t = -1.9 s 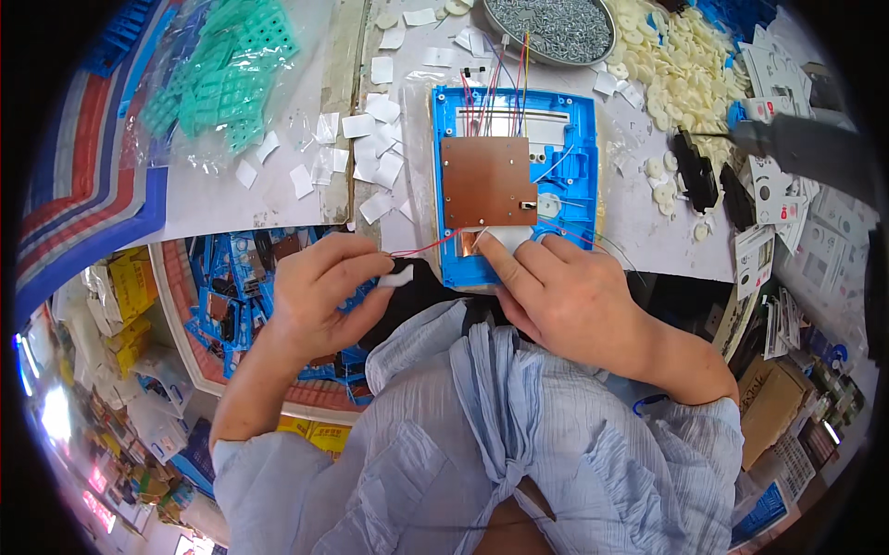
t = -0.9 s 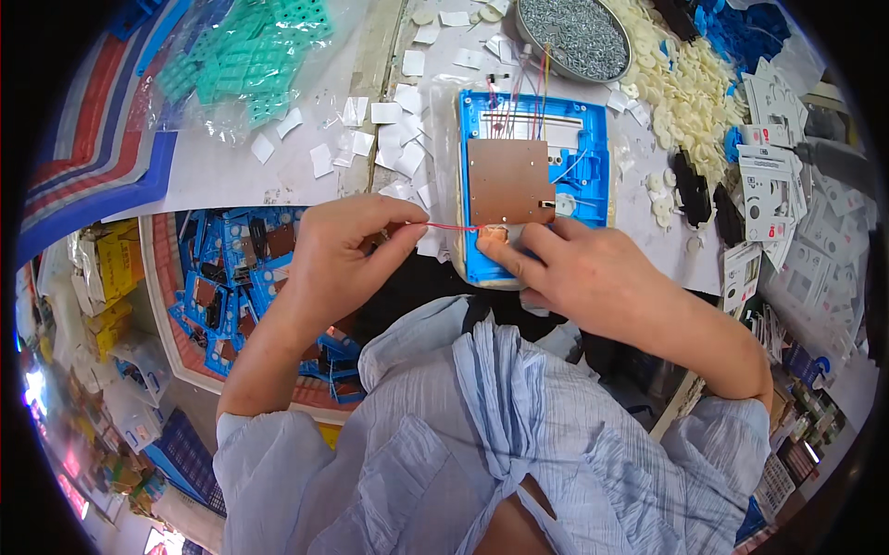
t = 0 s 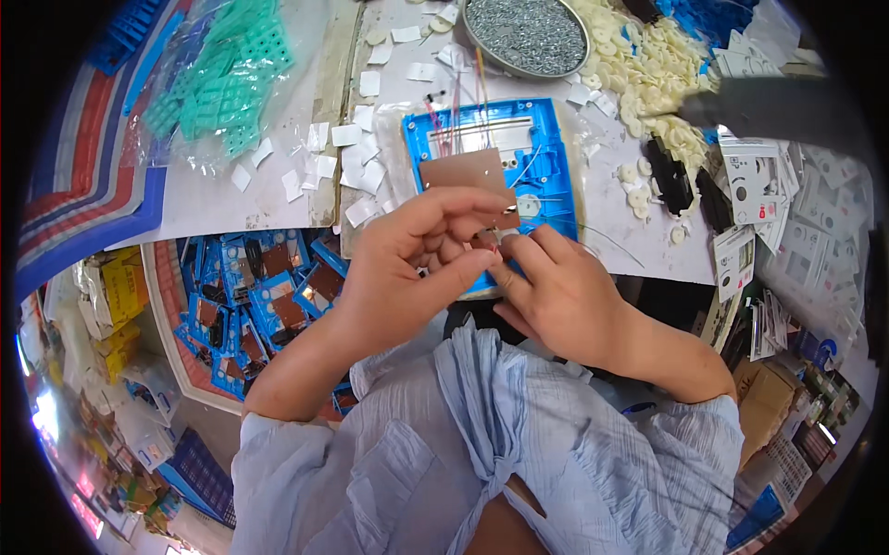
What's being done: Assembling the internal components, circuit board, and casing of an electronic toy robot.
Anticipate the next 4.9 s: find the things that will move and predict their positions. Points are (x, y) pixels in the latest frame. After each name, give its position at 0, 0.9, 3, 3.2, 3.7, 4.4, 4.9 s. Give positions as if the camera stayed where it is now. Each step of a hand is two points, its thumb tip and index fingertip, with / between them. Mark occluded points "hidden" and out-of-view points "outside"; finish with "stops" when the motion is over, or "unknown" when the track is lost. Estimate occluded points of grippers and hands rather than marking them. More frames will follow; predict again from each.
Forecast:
left hand: (482, 258)/(492, 199) (422, 294)/(448, 247) (504, 298)/(534, 266) (482, 264)/(499, 232) (469, 108)/(455, 84) (481, 119)/(483, 111) (479, 127)/(480, 113)
right hand: (508, 310)/(489, 261) (563, 259)/(563, 243) (557, 217)/(562, 205) (514, 133)/(533, 125) (491, 197)/(485, 179) (523, 128)/(523, 113) (524, 188)/(525, 178)

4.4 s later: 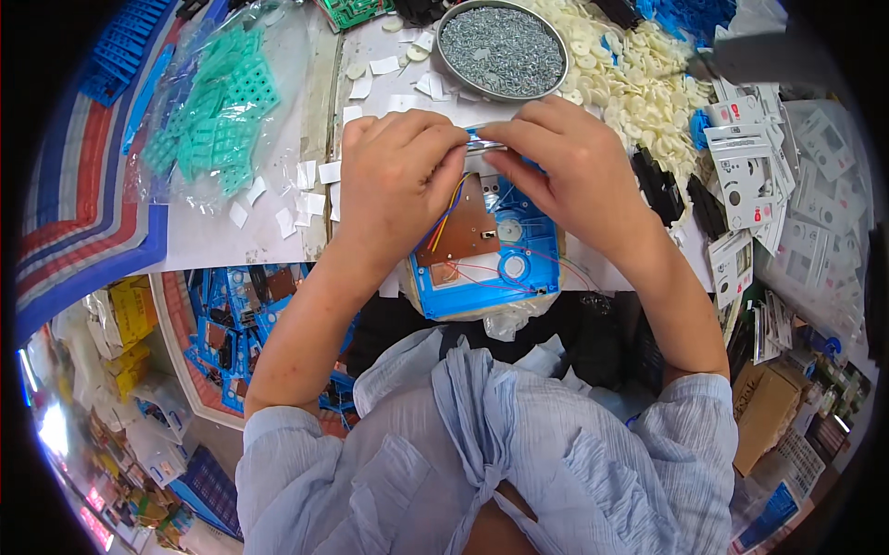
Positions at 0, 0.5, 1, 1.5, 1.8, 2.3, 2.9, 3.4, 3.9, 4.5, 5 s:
left hand: (461, 149)/(462, 141) (459, 157)/(460, 143) (470, 194)/(467, 186) (484, 221)/(478, 218) (482, 173)/(488, 160) (478, 160)/(478, 159) (472, 164)/(468, 157) (470, 169)/(467, 164) (469, 155)/(473, 145) (439, 145)/(420, 133) (444, 191)/(437, 179)
right hand: (503, 156)/(501, 140) (508, 214)/(509, 204) (516, 240)/(517, 231) (518, 241)/(521, 236) (522, 223)/(514, 212) (516, 198)/(516, 188) (525, 224)/(508, 199) (524, 224)/(504, 194) (515, 222)/(496, 186) (522, 232)/(503, 184) (466, 182)/(469, 162)

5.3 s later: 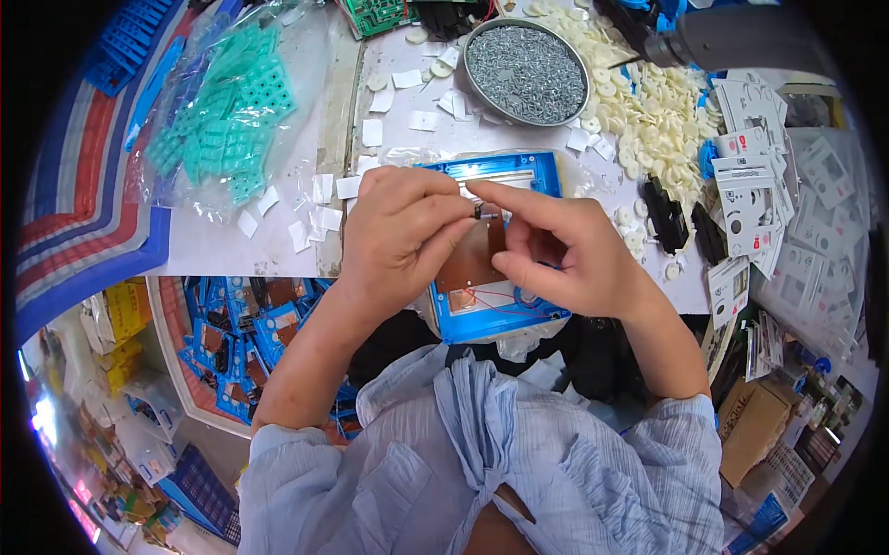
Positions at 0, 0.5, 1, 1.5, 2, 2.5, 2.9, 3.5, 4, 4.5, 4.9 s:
black plastic roller mechanism: (664, 215) (665, 214) (591, 248) (518, 234) (517, 236) (524, 240) (524, 242) (503, 243) (492, 243) (502, 241) (507, 237)
left hand: (462, 225)/(464, 212) (458, 252)/(468, 242) (459, 234)/(469, 225) (462, 231)/(467, 220) (470, 232)/(478, 220) (481, 225)/(475, 218) (468, 225)/(468, 216) (468, 227)/(467, 221) (471, 217)/(461, 213) (518, 82)/(503, 79) (541, 74)/(522, 70)
right hand: (511, 258)/(480, 191) (667, 237)/(691, 202) (619, 273)/(614, 220) (542, 264)/(541, 205) (543, 269)/(538, 219) (540, 265)/(535, 215) (534, 260)/(524, 211) (536, 269)/(506, 220) (544, 275)/(499, 221) (538, 267)/(521, 200) (832, 342)/(850, 302)

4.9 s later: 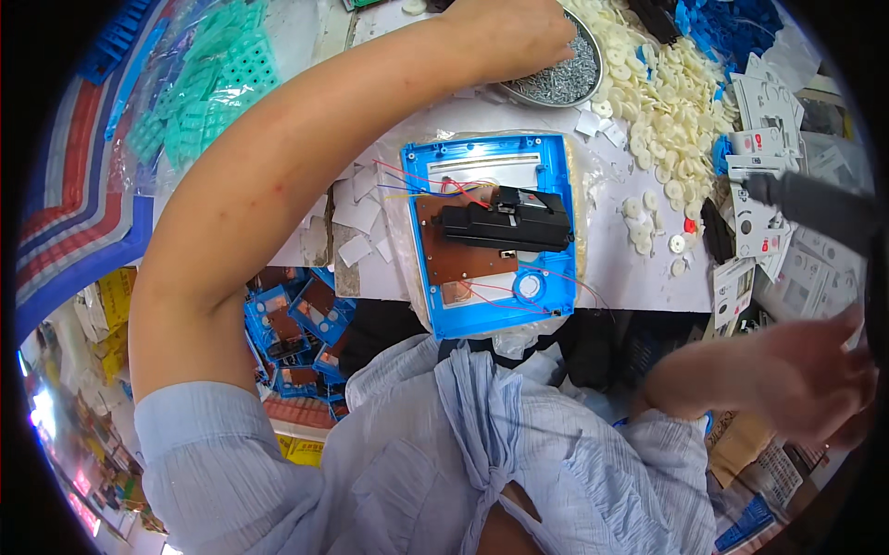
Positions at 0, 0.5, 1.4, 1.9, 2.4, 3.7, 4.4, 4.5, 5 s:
black plastic roller mechanism: (504, 223) (504, 223) (506, 222) (505, 230) (510, 230) (501, 213) (490, 153) (491, 159) (489, 165)
gray electric screwdriver: (820, 205) (796, 160) (759, 281) (720, 272) (702, 308) hidden hidden hidden hidden
left hand: (546, 52)/(525, 47) (504, 203)/(510, 198) (468, 252)/(468, 203) (472, 261)/(474, 214) (473, 263)/(474, 221) (476, 242)/(475, 194) (465, 263)/(467, 181) (465, 256)/(471, 174) (458, 238)/(469, 179)

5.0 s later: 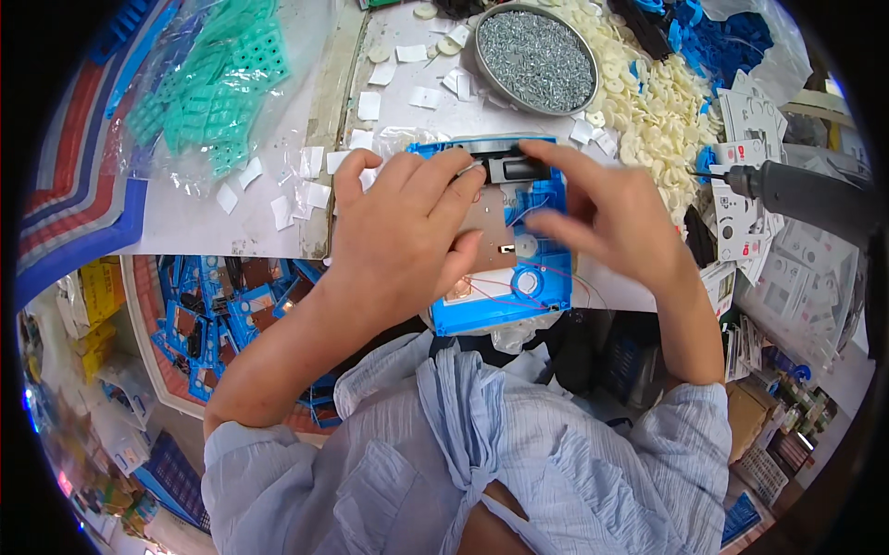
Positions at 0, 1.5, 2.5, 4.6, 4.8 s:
black plastic roller mechanism: (495, 165) (511, 161) (531, 165) hidden hidden
gray electric screwdriver: (813, 196) (786, 269) (727, 95) (815, 138) (815, 138)
left hand: (461, 235)/(476, 177) (527, 238)/(531, 225) (510, 198)/(518, 162) (497, 314)/(515, 267) (484, 329)/(504, 270)
right hand: (547, 231)/(534, 172) (775, 356)/(802, 241) (623, 80)/(627, 59) (536, 235)/(549, 232) (535, 233)/(548, 231)

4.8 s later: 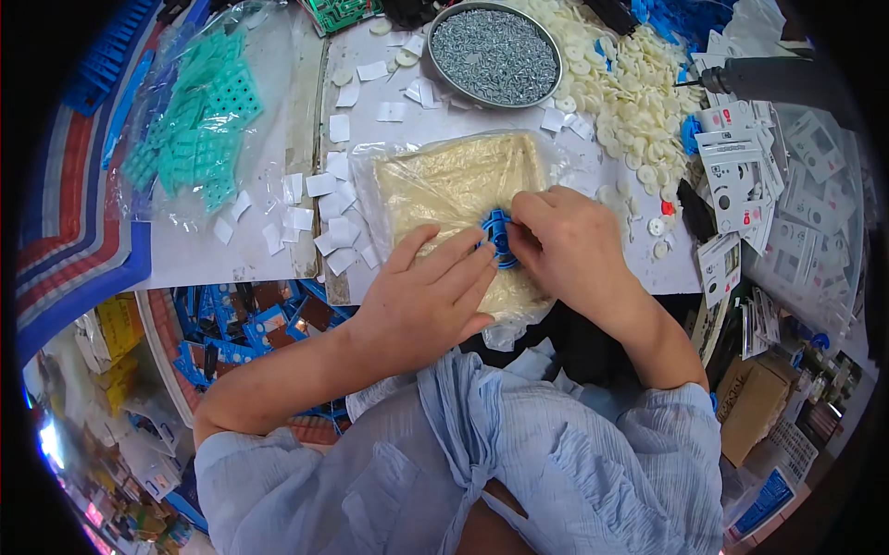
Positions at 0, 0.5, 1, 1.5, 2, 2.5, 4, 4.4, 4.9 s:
blue plastic dial wheel: (499, 237) (490, 229) (494, 214) (498, 212) (498, 216) (498, 216) hidden hidden hidden
small white plastic gear: hidden hidden (515, 222) (557, 197) hidden hidden hidden hidden hidden
blue toy front panel with keypad holes: (128, 105) (128, 105) (128, 105) (128, 105) (144, 97) (113, 61) (471, 194) (451, 190) (436, 198)
white printed faceplate card: hidden hidden hidden hidden hidden hidden (420, 190) (414, 225) (415, 216)
left hand: (477, 328)/(489, 268) (429, 317)/(478, 254) (463, 296)/(483, 230) (466, 237)/(460, 222) (127, 95)/(127, 101) unknown
right hand: (515, 228)/(526, 224) (614, 198)/(618, 180) (539, 244)/(540, 233) (571, 225)/(569, 212) (610, 193)/(610, 178) (753, 196)/(766, 185) (552, 230)/(499, 162) (545, 200)/(480, 158) (501, 248)/(455, 182)

